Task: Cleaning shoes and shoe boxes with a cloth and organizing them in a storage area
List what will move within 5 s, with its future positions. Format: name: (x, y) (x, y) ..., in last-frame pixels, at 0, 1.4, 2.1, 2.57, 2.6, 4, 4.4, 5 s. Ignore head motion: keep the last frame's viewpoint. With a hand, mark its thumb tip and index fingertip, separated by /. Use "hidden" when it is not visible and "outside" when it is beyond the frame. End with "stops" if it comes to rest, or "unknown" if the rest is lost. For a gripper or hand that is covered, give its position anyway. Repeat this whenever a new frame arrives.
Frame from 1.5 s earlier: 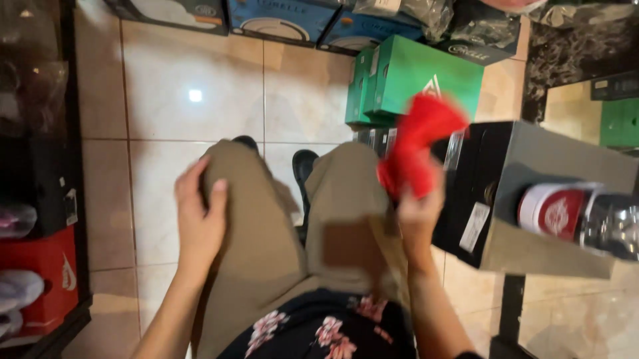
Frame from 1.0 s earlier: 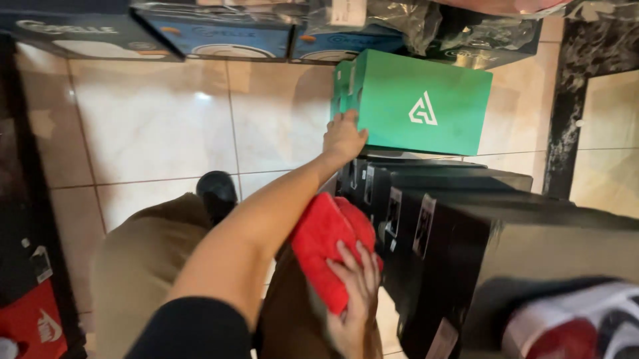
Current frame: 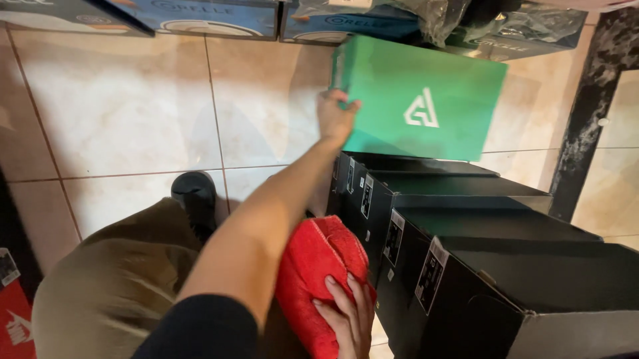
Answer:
red cloth: (321, 279) outside outside outside outside outside (272, 300) (275, 266)
green shoe box with white logo: (421, 104) hidden hidden hidden hidden hidden outside outside
left hand: (356, 105)/(348, 106) outside outside outside outside outside outside (31, 136)/(3, 118)
right hand: (311, 313)/(318, 304) outside outside outside outside outside (301, 336)/(298, 311) (289, 302)/(283, 273)

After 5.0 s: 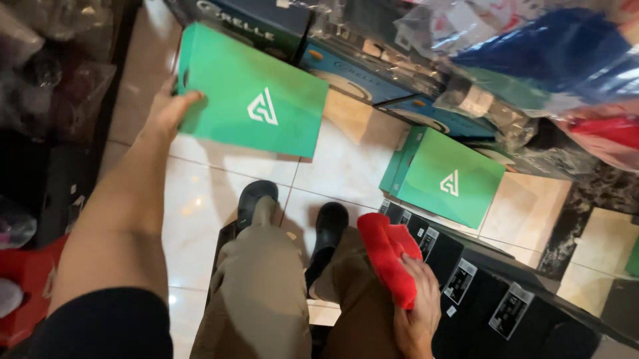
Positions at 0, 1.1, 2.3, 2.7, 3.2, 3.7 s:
red cloth: (389, 256) (392, 284) (392, 280) (497, 358) outside outside
green shoe box with white logo: (252, 97) (241, 126) stops
left hand: (199, 98)/(176, 77) outside outside outside outside outside
right hand: (394, 287)/(398, 263) (408, 315)/(409, 291) (409, 310)/(408, 289) outside outside outside

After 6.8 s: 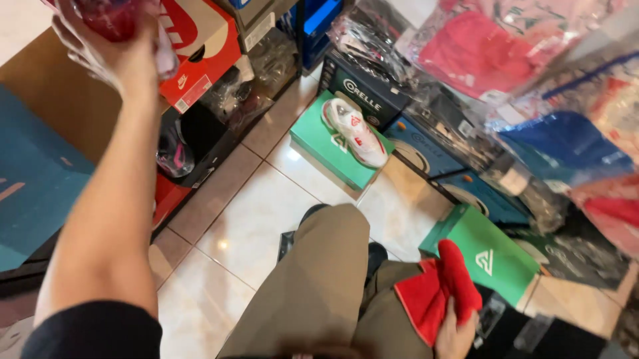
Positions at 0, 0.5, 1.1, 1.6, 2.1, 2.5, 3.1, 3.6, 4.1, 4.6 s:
red cloth: (439, 291) (447, 286) (354, 276) (405, 252) (419, 351) (332, 340) (342, 347) (420, 318) (451, 303) (427, 313)
red sneaker with white laces: (115, 20) (117, 91) (296, 309) (291, 260) (296, 299) (310, 322) (307, 302) (309, 294) (313, 153) (335, 136)
left hand: (153, 7)/outside (62, 140)/(97, 104) outside/(272, 313) (255, 314)/(259, 288) outside/(271, 296) outside/(267, 309) (268, 308)/(246, 270) (279, 261)/(271, 247) (303, 132)/(274, 121) (328, 110)/(305, 107)
right hand: (451, 301)/(459, 295) (463, 301)/(467, 293) (347, 317)/(357, 294) (383, 283)/(394, 263) outside/(451, 347) outside/(339, 340) outside/(335, 330) (427, 350)/(443, 326) (442, 317)/(460, 312) (429, 336)/(438, 320)

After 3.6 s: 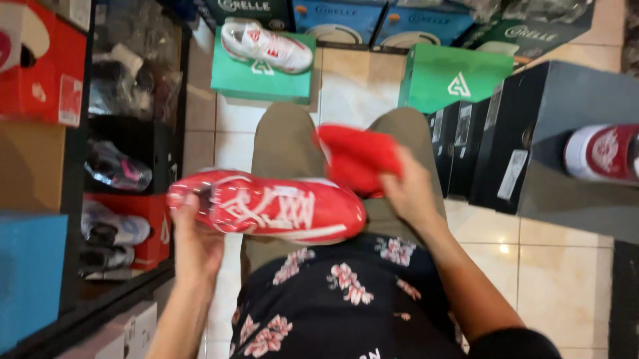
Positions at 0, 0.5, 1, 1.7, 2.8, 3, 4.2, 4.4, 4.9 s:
red cloth: (357, 158) (392, 129) (400, 158) (376, 115) (355, 58) (363, 61) (366, 87) (406, 73) (434, 89)
green shoe box with white logo: (456, 83) (456, 83) (456, 83) (456, 83) (456, 83) (456, 83) (399, 77) (375, 81) (376, 91)
red sneaker with white laces: (268, 207) (208, 93) (233, 67) (228, 65) stops
left hand: (188, 193)/(187, 190) (164, 79)/(139, 90) (197, 47)/(181, 63) (320, 120)/(313, 123) (331, 135)/(328, 133) (341, 121)/(338, 121) (351, 80)/(347, 79) (326, 86)/(325, 85) (308, 69)/(310, 88)
right hand: (379, 178)/(379, 150) (391, 147)/(402, 130) (410, 174)/(413, 157) (383, 126)/(381, 108) (372, 91)/(355, 61) (382, 82)/(365, 58) (383, 100)/(381, 83) (426, 69)/(425, 72) (434, 78)/(447, 75)

